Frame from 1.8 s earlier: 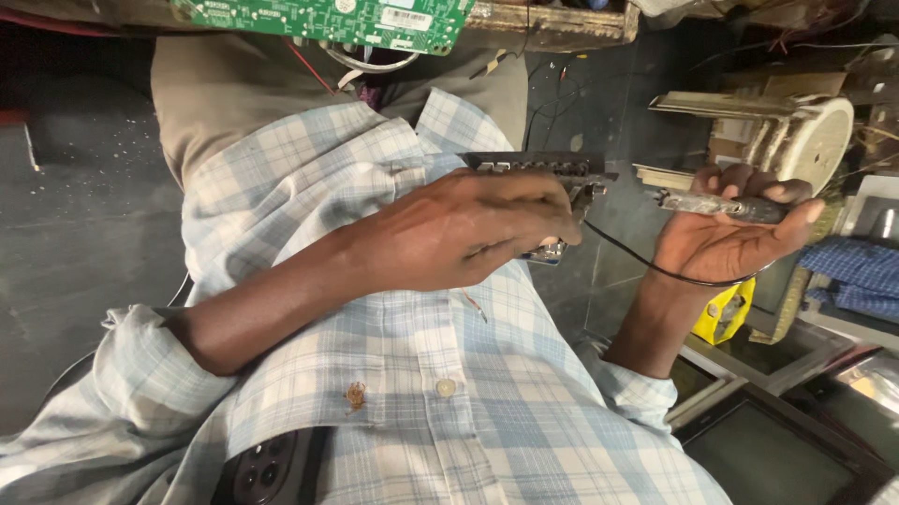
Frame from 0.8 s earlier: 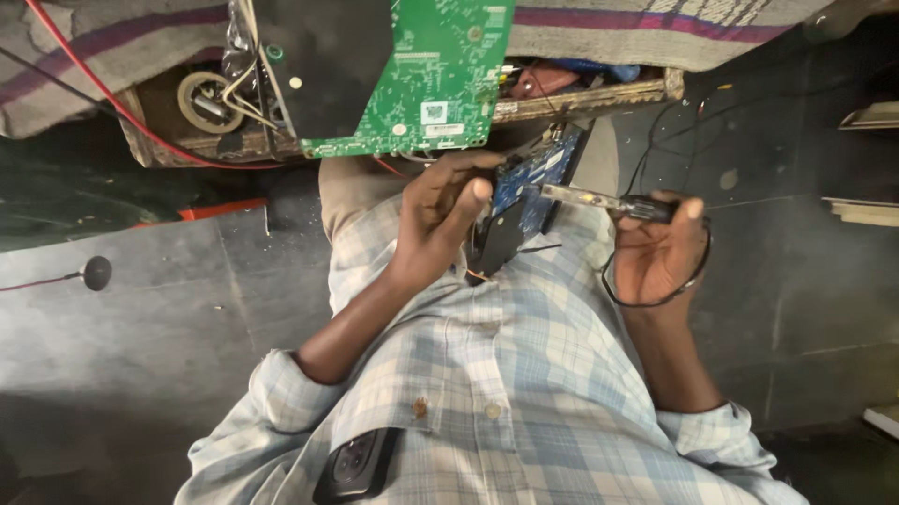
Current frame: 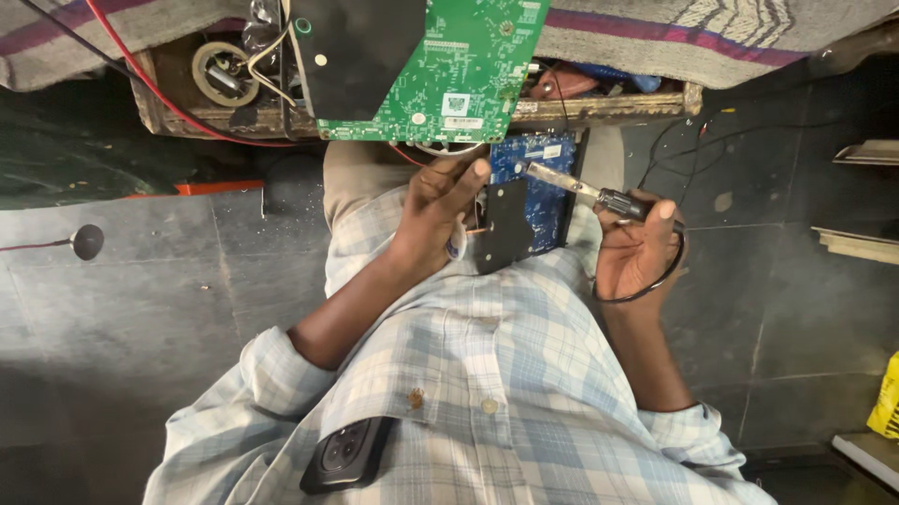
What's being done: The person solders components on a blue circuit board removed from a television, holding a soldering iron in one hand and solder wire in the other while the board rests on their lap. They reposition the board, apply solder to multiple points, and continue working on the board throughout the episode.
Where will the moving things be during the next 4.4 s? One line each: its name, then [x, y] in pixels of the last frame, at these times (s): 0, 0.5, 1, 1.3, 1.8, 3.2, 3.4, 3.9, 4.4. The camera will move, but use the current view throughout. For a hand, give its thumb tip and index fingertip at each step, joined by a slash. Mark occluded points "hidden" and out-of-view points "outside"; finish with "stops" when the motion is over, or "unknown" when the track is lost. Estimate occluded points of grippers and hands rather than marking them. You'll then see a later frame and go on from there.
blue circuit board: [528, 199] [557, 204] [555, 210] [553, 203] [546, 200] [534, 200] stops
soldering iron: [597, 195] [620, 201] [639, 204] [611, 205] [618, 194] stops
small white spool of solder wick: [458, 241] [466, 251] [449, 254] [448, 243] [451, 231] [451, 221] [453, 217] [455, 216] [447, 211]
left hand: [480, 170]/[495, 150] [505, 187]/[516, 146] [483, 189]/[507, 153] [476, 172]/[503, 154] [483, 157]/[495, 162] [487, 153]/[507, 143] [492, 150]/[508, 138] [492, 151]/[510, 137] [491, 153]/[502, 135]
right hand: [669, 211]/[639, 197] [693, 206]/[658, 199] [722, 233]/[691, 206] [693, 228]/[668, 206] [697, 218]/[664, 194] [694, 202]/[647, 190] [698, 202]/[652, 192] [697, 201]/[651, 190] [689, 210]/[648, 195]

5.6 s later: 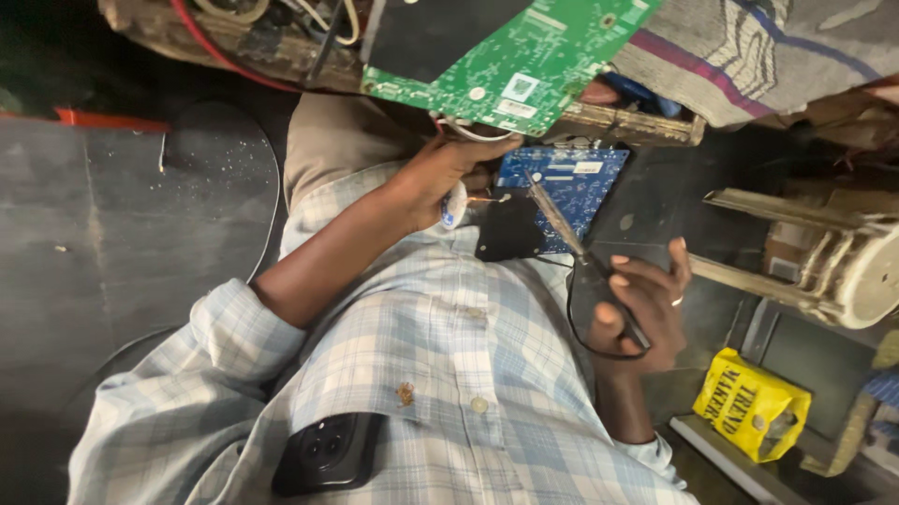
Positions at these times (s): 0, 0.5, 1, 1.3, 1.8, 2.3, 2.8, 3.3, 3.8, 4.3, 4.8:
blue circuit board: [552, 198] [556, 199] [556, 199] [556, 200] [551, 200] [549, 199] [548, 200] [562, 197] [576, 209] [573, 222] [576, 222]
soldering iron: [582, 255] [562, 251] [554, 251] [554, 253] [567, 249] [597, 225] [603, 214] [607, 200] [630, 214] [627, 223] [624, 223]
small white spool of solder wick: [454, 205] [453, 203] [454, 202] [457, 200] [459, 199] [454, 191] [458, 201] [473, 209] [486, 217] [479, 222] [479, 222]
left hand: [512, 143]/[516, 143] [509, 139]/[502, 148] [511, 140]/[508, 144] [511, 142]/[512, 138] [511, 144]/[501, 131] [502, 129]/[489, 139] [498, 142]/[493, 143] [526, 145]/[523, 154] [540, 147]/[541, 148] [534, 155]/[536, 155] [541, 153]/[536, 159]
right hand: [609, 309]/[616, 277] [562, 294]/[581, 280] [556, 294]/[571, 284] [555, 295]/[567, 286] [573, 289]/[582, 279] [629, 254]/[627, 238] [644, 239]/[635, 225] [671, 211]/[647, 202] [695, 234]/[672, 221] [686, 245]/[658, 229] [685, 244]/[653, 227]

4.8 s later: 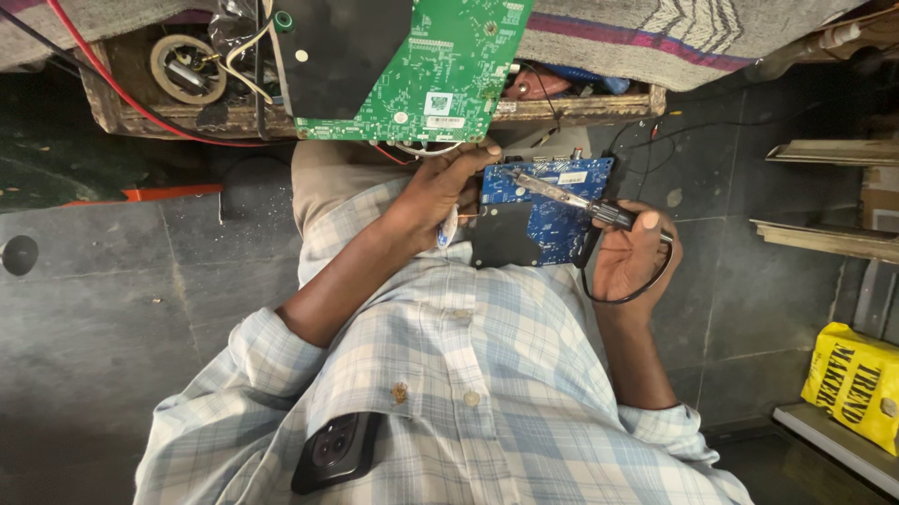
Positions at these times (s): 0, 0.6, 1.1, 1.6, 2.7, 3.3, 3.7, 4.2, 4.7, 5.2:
blue circuit board: [542, 213] [546, 209] [545, 204] [543, 203] [586, 225] [611, 248] [606, 239] [611, 253] [612, 245] [600, 244]
soldering iron: [591, 208] [592, 216] [592, 205] [593, 202] [718, 170] [750, 181] [699, 180] [705, 197] [713, 195] [693, 196]
left hand: [494, 153]/[493, 159] [491, 152]/[492, 162] [481, 159]/[500, 150] [478, 152]/[492, 149] [527, 195]/[536, 171] [525, 221]/[527, 215] [548, 253]/[570, 240] [559, 291]/[576, 280] [568, 282]/[561, 275] [551, 279]/[542, 271]
right hand: [653, 220]/[625, 206] [655, 240]/[641, 218] [658, 221]/[637, 207] [663, 214]/[633, 202] [635, 228]/[697, 207] [683, 248]/[738, 220] [637, 250]/[687, 218] [644, 266]/[697, 231] [638, 257]/[698, 228] [627, 260]/[685, 225]

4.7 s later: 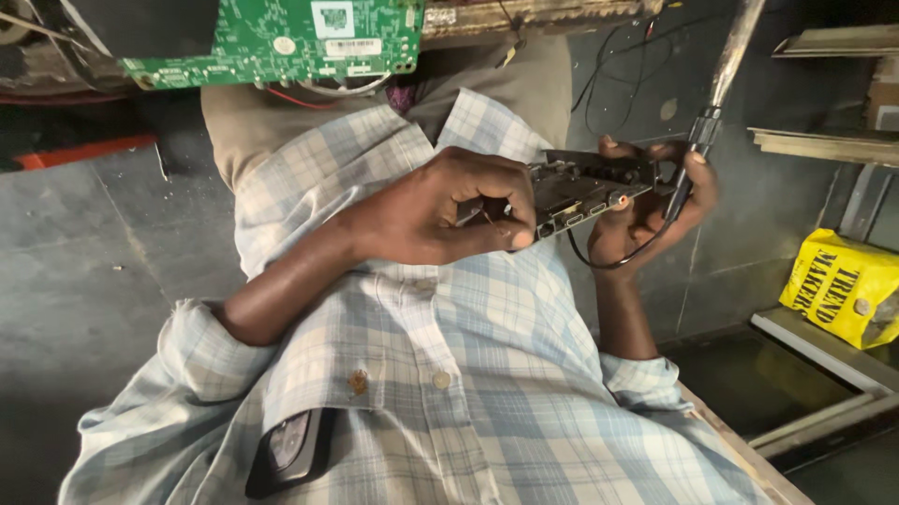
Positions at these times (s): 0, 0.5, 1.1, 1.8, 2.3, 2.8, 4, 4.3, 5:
blue circuit board: [583, 189] [568, 188] [542, 164] [522, 147] [510, 138] stops
soldering iron: [711, 115] [685, 118] [690, 83] [700, 134] [558, 187] [540, 188] [518, 202] [526, 196] [562, 196]
left hand: [526, 243]/[518, 234] [508, 238]/[496, 229] [513, 153]/[502, 151] [482, 94]/[485, 107] [460, 76]/[475, 78] [462, 78]/[482, 84] [462, 81]/[487, 80] [460, 75]/[481, 72] [471, 96]/[483, 94]
right hand: [615, 200]/[690, 158] [602, 204]/[674, 155] [599, 153]/[670, 118] [670, 210]/[712, 160] [598, 247]/[596, 193] [572, 244]/[576, 198] [531, 249]/[550, 220] [543, 242]/[563, 208] [587, 247]/[603, 205]

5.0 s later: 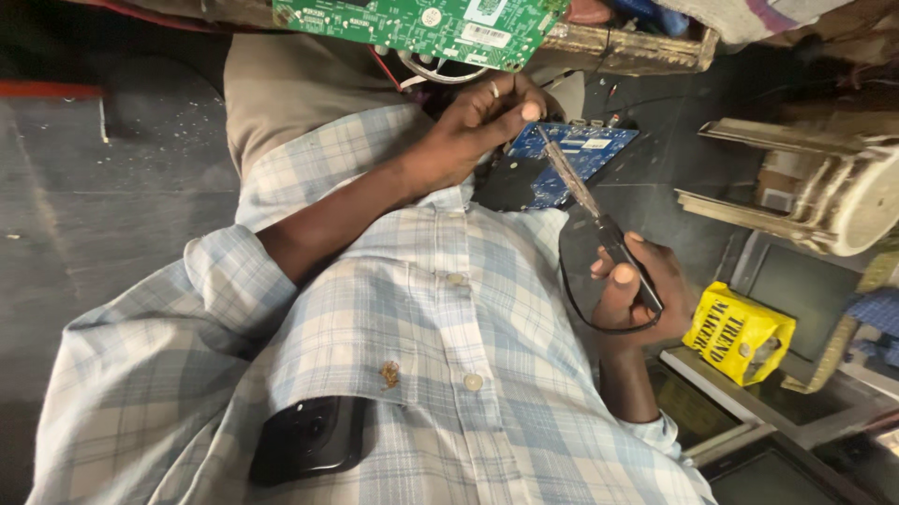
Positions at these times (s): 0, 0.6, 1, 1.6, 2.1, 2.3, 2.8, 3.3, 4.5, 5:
soldering iron: [600, 220] [605, 207] [590, 210] [613, 207] [603, 207] [602, 204] [600, 209] [601, 210] [596, 211] [593, 211]
left hand: [532, 117]/[536, 119] [532, 108]/[538, 103] [534, 95]/[538, 98] [536, 93]/[535, 99] [529, 96]/[537, 106] [531, 96]/[539, 105] [533, 93]/[536, 110] [535, 97]/[541, 112] [533, 94]/[538, 112] [530, 95]/[533, 110]
right hand: [624, 267]/[632, 234] [633, 255]/[637, 220] [609, 259]/[620, 223] [646, 257]/[646, 219] [641, 250]/[635, 218] [640, 249]/[636, 215] [633, 252]/[635, 220] [633, 255]/[635, 221] [630, 255]/[629, 220] [627, 255]/[627, 222]

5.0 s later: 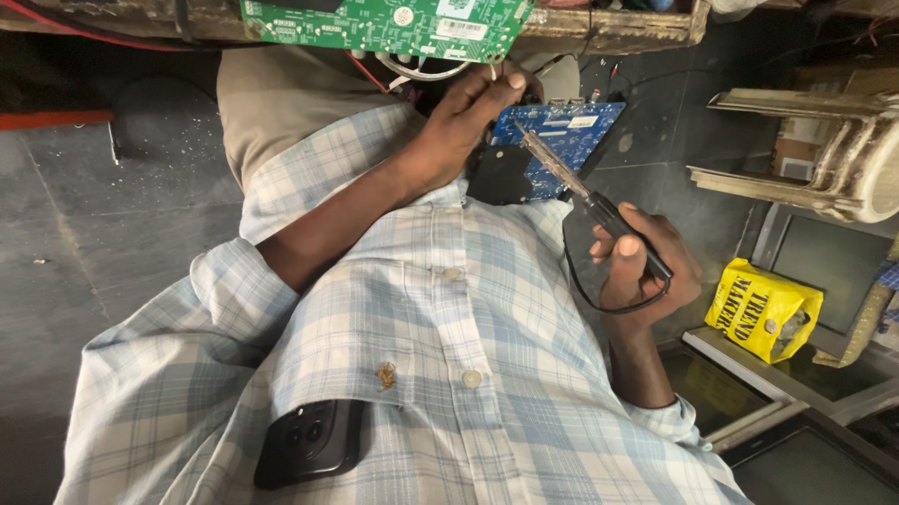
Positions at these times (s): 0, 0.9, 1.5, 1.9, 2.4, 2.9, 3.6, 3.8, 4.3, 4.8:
soldering iron: [590, 198] [589, 195] [579, 201] [579, 199] [563, 209] [560, 210] [579, 199] [594, 188] [606, 183] [611, 172]
left hand: [518, 84]/[523, 99] [516, 81]/[520, 98] [510, 87]/[523, 89] [511, 90]/[521, 87] [511, 79]/[523, 85] [514, 89]/[513, 77] [512, 85]/[522, 82] [508, 85]/[523, 90] [509, 84]/[521, 88] [510, 85]/[525, 95]
right hand: [627, 241]/[626, 207] [624, 240]/[624, 205] [605, 243]/[611, 213] [602, 239]/[608, 212] [574, 249]/[589, 228] [567, 250]/[581, 231] [597, 237]/[609, 212] [625, 223]/[627, 197] [652, 215]/[643, 189] [661, 204]/[648, 179]

